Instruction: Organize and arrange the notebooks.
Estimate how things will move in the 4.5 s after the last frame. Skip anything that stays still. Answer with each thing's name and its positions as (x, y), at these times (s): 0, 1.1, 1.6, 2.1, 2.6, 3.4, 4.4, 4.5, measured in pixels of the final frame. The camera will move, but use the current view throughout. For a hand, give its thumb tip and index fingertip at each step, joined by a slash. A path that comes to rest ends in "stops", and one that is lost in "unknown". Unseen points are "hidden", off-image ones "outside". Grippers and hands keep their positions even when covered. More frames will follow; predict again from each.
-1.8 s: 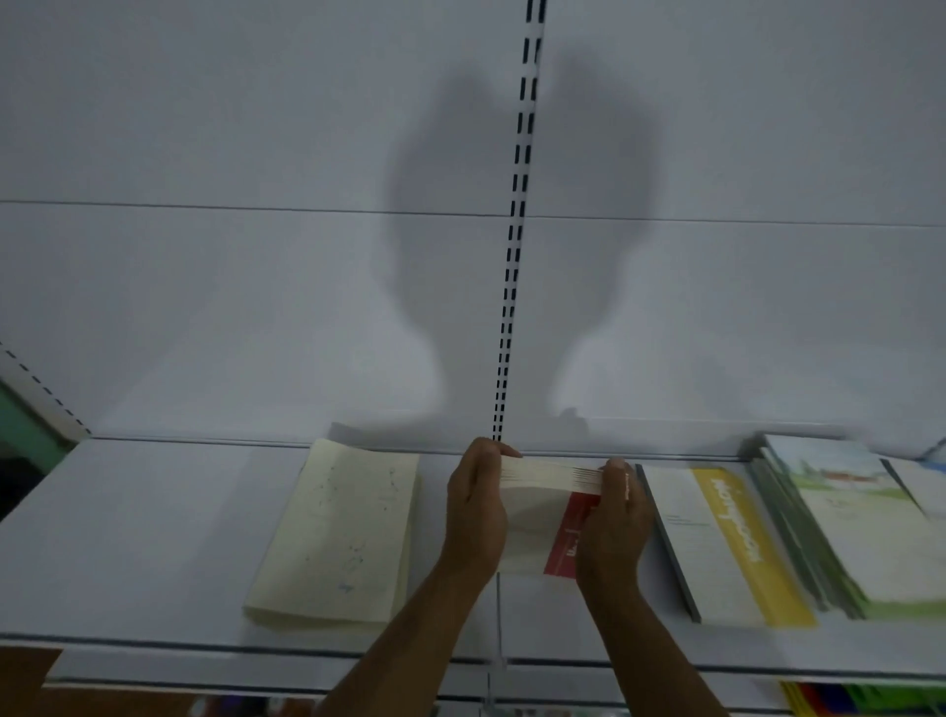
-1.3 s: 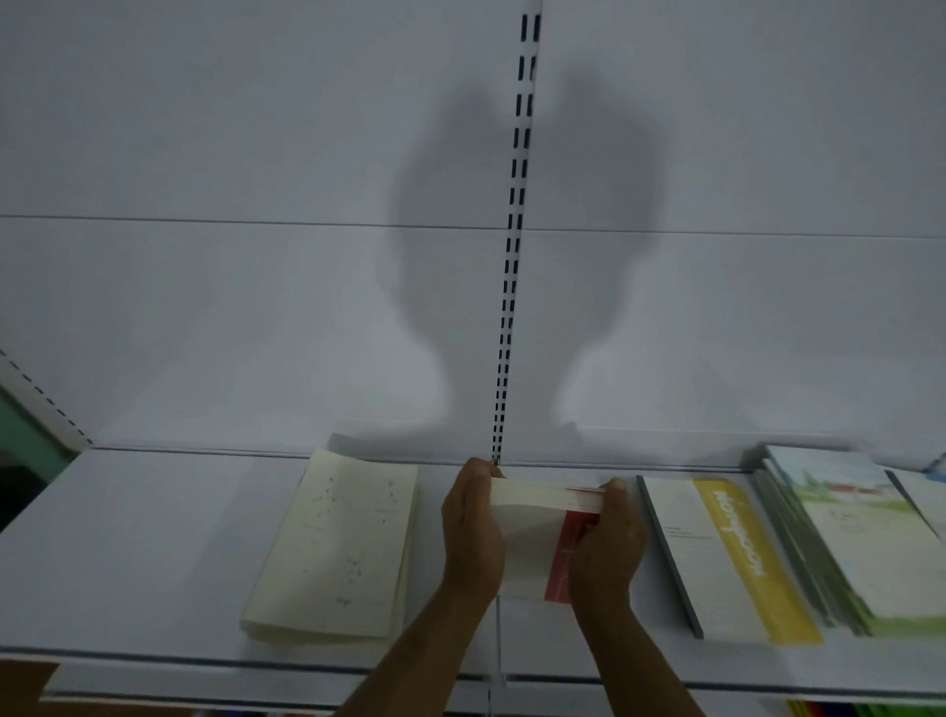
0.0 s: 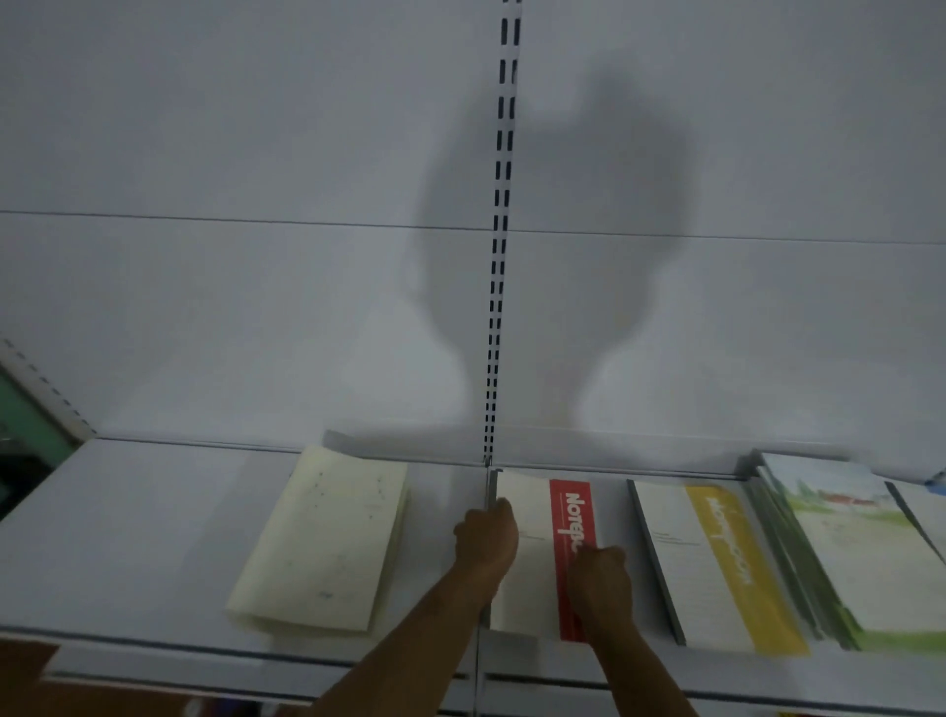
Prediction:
stack of red-striped notebooks: (541, 554) (513, 552) stops
thick stack of cream notebooks: (324, 541) (311, 546) (311, 493) (326, 498) (318, 494) (328, 501) stops
left hand: (497, 495)/(490, 519) (322, 511)/(324, 520) (309, 543)/(313, 460) (302, 554)/(311, 468) (303, 553)/(298, 439) (226, 427)/(301, 425) (289, 459)/(327, 451) (300, 464)/(337, 457)
right hand: (580, 544)/(592, 563) (354, 529)/(368, 532) (332, 524)/(404, 459) (340, 553)/(385, 485) (328, 540)/(398, 490) (354, 541)/(394, 493) (365, 554)/(386, 492) (361, 549)/(390, 487)

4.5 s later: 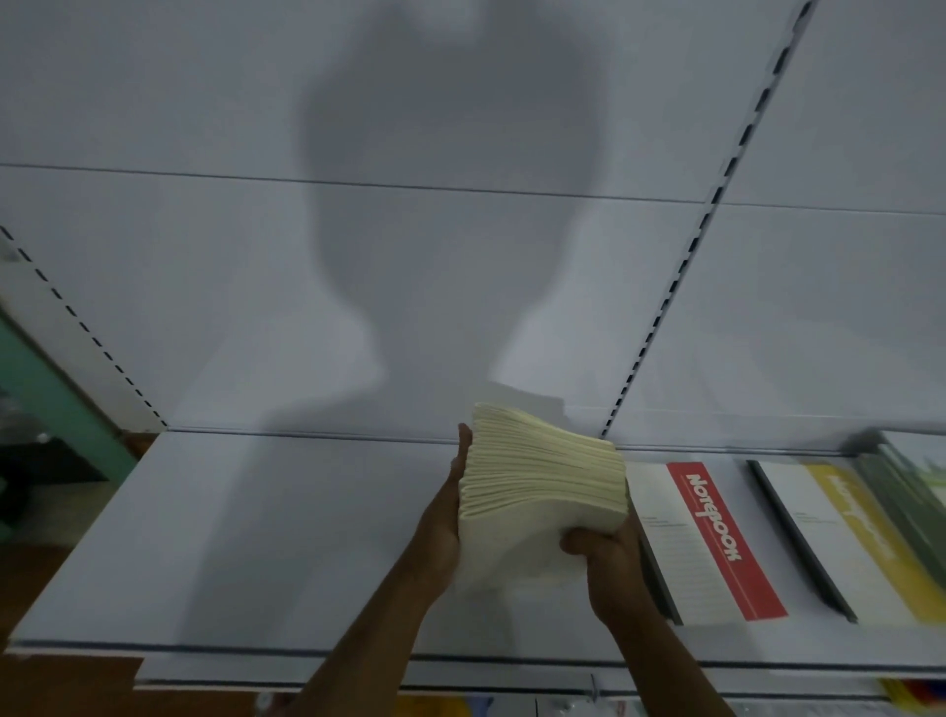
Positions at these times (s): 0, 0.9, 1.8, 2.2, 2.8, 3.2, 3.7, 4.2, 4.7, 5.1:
thick stack of cream notebooks: (540, 498) (547, 489) (533, 504) (534, 499) (532, 503) (530, 501) (515, 524) (506, 527) (506, 517) (506, 517)
left hand: (467, 458)/(497, 449) (489, 437)/(491, 433) (433, 409)/(492, 421) (452, 448)/(484, 434) (502, 576)/(478, 451) (507, 501)/(491, 443) (493, 497)/(475, 522) (523, 448)/(452, 417) (860, 538)/(791, 509) (873, 545)/(797, 528)
right hand: (562, 547)/(572, 481) (555, 544)/(568, 488) (559, 586)/(557, 513) (556, 570)/(560, 500) (556, 550)/(562, 488) (564, 496)/(552, 472) (528, 487)/(537, 503) (642, 440)/(638, 436) (863, 517)/(878, 500) (874, 515)/(892, 515)

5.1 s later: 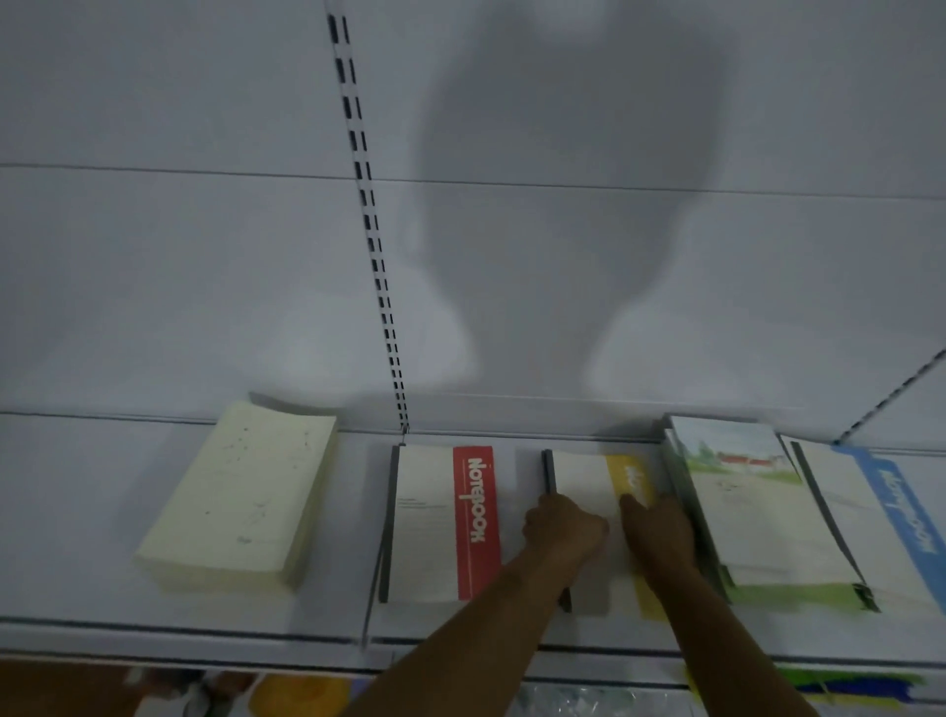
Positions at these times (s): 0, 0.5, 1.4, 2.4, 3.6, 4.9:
stack of yellow-striped notebooks: (603, 532) (654, 456) (631, 473) (594, 503) (591, 515) (591, 515)
stack of green landscape-cover notebooks: (754, 510) (754, 510) (754, 510) (754, 510) (754, 510) (721, 519)
left hand: (604, 528)/(558, 512) (600, 471)/(592, 447) (604, 471)/(587, 414) (558, 477)/(545, 479) (422, 504)/(413, 503) (747, 449)/(690, 473)
right hand: (626, 500)/(657, 500) (665, 466)/(668, 442) (645, 479)/(646, 461) (628, 493)/(620, 493) (445, 519)/(494, 489) (762, 462)/(749, 463)

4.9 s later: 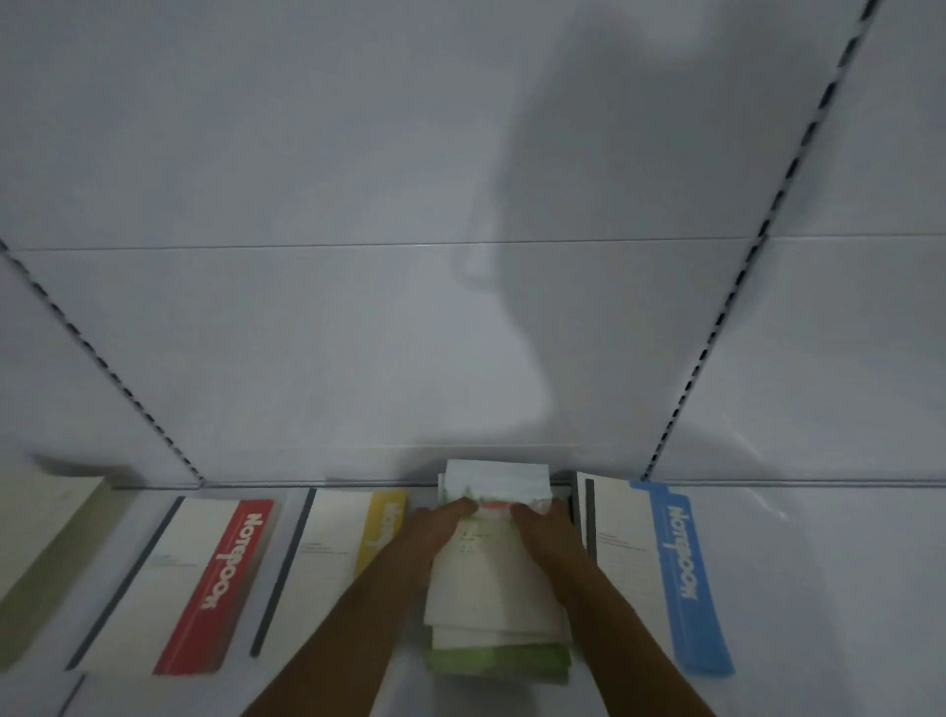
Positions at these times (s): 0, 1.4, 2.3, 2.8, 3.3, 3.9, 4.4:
stack of green landscape-cover notebooks: (497, 568) (484, 541) (478, 523) (487, 531) (489, 535) (494, 531) (480, 539)
left hand: (486, 495)/(465, 518) (462, 588)/(428, 467) (469, 554)/(436, 450) (479, 567)/(443, 466) (466, 599)/(438, 507) (465, 591)/(446, 510) (462, 510)/(465, 532)
right hand: (509, 508)/(506, 508) (486, 595)/(502, 535) (475, 535)/(521, 469) (490, 554)/(533, 484) (483, 593)/(504, 536) (493, 590)/(502, 548) (491, 523)/(497, 546)

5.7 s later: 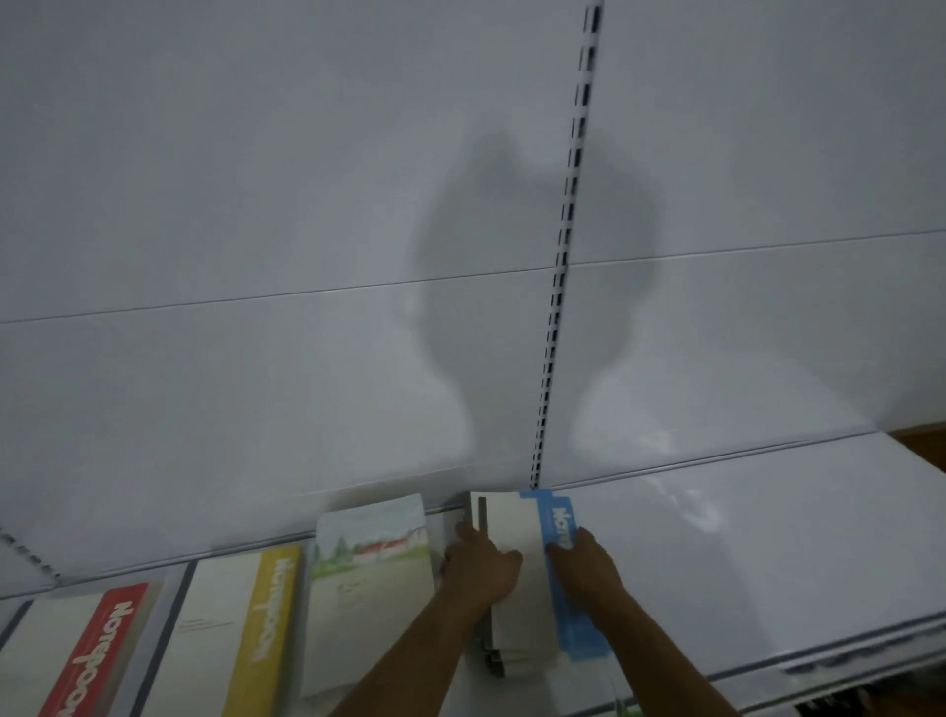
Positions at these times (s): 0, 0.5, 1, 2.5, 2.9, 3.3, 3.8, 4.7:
stack of blue-striped notebooks: (534, 579) (553, 618) (576, 511) (584, 539) (584, 537) (576, 530) (575, 539) (559, 560)
left hand: (520, 550)/(467, 527) (539, 595)/(527, 591) (545, 532)/(538, 484) (550, 549)/(518, 498) (553, 564)/(532, 509) (547, 570)/(527, 507) (548, 556)/(523, 539) (537, 567)/(500, 532)
right hand: (547, 547)/(564, 543) (566, 582)/(591, 591) (599, 519)/(605, 486) (598, 556)/(579, 522) (597, 557)/(581, 524) (592, 560)/(577, 533) (599, 537)/(604, 544) (589, 554)/(605, 555)

